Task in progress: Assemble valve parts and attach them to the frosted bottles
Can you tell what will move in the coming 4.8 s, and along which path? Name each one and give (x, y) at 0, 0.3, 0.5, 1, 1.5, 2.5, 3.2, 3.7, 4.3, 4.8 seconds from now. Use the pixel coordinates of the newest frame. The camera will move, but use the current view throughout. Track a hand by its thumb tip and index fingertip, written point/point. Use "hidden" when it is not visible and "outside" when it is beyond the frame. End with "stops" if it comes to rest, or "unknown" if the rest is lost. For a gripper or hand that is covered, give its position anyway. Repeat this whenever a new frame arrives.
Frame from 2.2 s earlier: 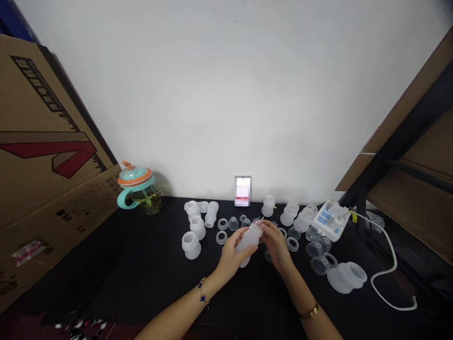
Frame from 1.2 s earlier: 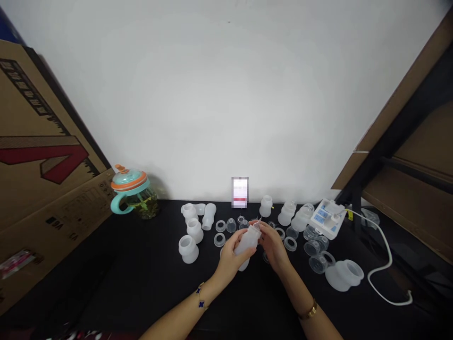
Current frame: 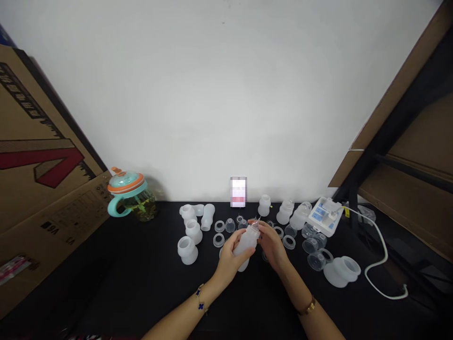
left hand: (253, 249)/(247, 231) (253, 248)/(248, 231) (253, 247)/(247, 230) (252, 247)/(247, 230) (253, 247)/(247, 230) (252, 245)/(249, 232) (254, 247)/(251, 233) (255, 248)/(251, 233) (255, 249)/(250, 233) (251, 243)/(255, 238)

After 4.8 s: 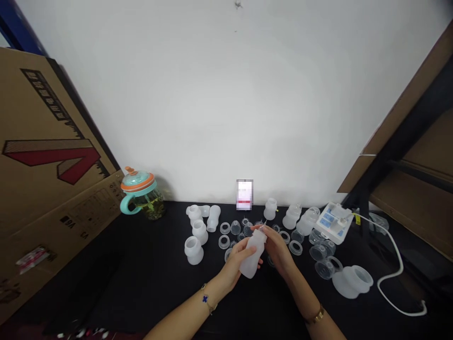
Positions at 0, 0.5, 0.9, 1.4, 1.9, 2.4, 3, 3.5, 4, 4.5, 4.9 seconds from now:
clear nipple valve top: (261, 230) (261, 229) (261, 230) (261, 231) (259, 229) (260, 229) (261, 229) (261, 229) (260, 229) (267, 240) (268, 241)
left hand: (257, 246)/(261, 241) (260, 249)/(257, 237) (260, 252)/(255, 235) (260, 253)/(254, 236) (259, 248)/(256, 236) (260, 251)/(256, 236) (262, 251)/(258, 236) (260, 252)/(255, 234) (261, 252)/(256, 235) (267, 259)/(267, 248) (268, 260)/(268, 247)
right hand: (263, 226)/(254, 228) (263, 227)/(257, 228) (261, 229)/(258, 230) (261, 228)/(257, 229) (262, 227)/(253, 226) (263, 228)/(255, 226) (263, 228)/(256, 227) (262, 228)/(256, 227) (262, 228)/(257, 228) (263, 231)/(251, 235) (263, 229)/(259, 242)

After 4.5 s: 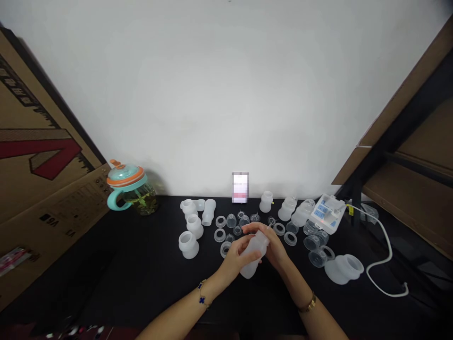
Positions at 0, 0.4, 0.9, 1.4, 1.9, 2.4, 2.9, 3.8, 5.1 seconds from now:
frosted plastic bottle: (253, 253) (254, 253) (255, 250) (256, 249) (248, 235) (242, 229) (254, 229) stops
clear nipple valve top: (263, 233) (264, 234) (260, 227) (257, 221) (254, 216) (240, 207) (252, 206) (251, 206) (249, 207)
left hand: (263, 252)/(263, 241) (264, 253)/(264, 240) (264, 254)/(262, 238) (265, 255)/(263, 237) (255, 241)/(248, 224) (235, 226)/(235, 212) (252, 245)/(246, 220) (256, 249)/(244, 217) (256, 249)/(244, 220)
right hand: (260, 224)/(247, 228) (259, 223)/(255, 236) (258, 222)/(257, 236) (258, 222)/(258, 237) (268, 218)/(253, 215) (245, 235)/(244, 215) (259, 220)/(244, 218) (262, 219)/(247, 217) (261, 221)/(251, 220)

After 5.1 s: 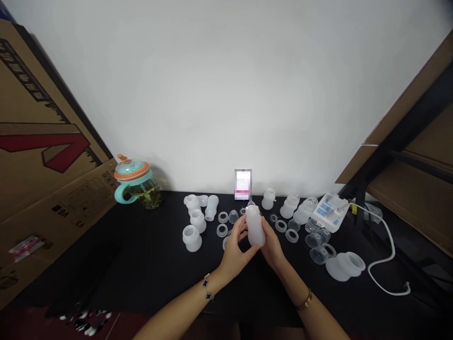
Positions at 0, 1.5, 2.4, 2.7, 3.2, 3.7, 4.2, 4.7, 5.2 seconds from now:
frosted plastic bottle: (255, 228) (253, 233) (252, 234) (252, 233) (249, 232) (246, 231) (247, 231) (249, 233) (252, 236)
clear nipple valve top: (251, 203) (251, 209) (253, 209) (253, 209) (249, 208) (249, 207) (251, 208) (254, 209) (257, 212)
clear dome cap: (294, 225) hidden hidden (288, 222) (270, 213) (270, 215) (268, 217) (272, 217) (276, 222)
left hand: (258, 244)/(247, 215) (255, 237)/(246, 221) (255, 237)/(247, 221) (256, 237)/(247, 221) (252, 233)/(244, 219) (246, 229)/(244, 219) (246, 227)/(245, 218) (253, 234)/(247, 219) (256, 239)/(250, 221)
right hand: (263, 217)/(253, 216) (290, 213)/(290, 209) (291, 224)/(293, 216) (285, 221)/(289, 213) (272, 212)/(275, 210) (275, 210)/(269, 211) (275, 212)/(269, 208) (276, 208)/(271, 211) (279, 207)/(275, 215)

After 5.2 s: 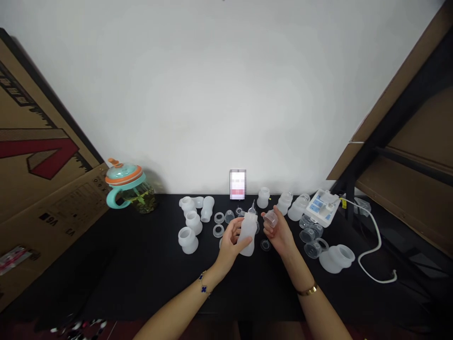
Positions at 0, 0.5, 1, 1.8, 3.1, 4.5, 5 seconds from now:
clear nipple valve top: (252, 211) (251, 210) (254, 212) (251, 209) (261, 220) (257, 216) (255, 215)
clear dome cap: (270, 219) (267, 212) (268, 209) (269, 211) (265, 210) (257, 213) (256, 212)
left hand: (252, 237)/(245, 220) (252, 236)/(244, 220) (250, 235)/(246, 221) (251, 234)/(245, 219) (258, 245)/(251, 225) (256, 243)/(249, 224) (254, 241)/(246, 221)
right hand: (273, 205)/(269, 213) (270, 209)/(265, 206) (275, 207)/(270, 205) (274, 208)/(270, 204) (272, 208)/(266, 205) (263, 213)/(256, 209) (260, 215)/(258, 204)

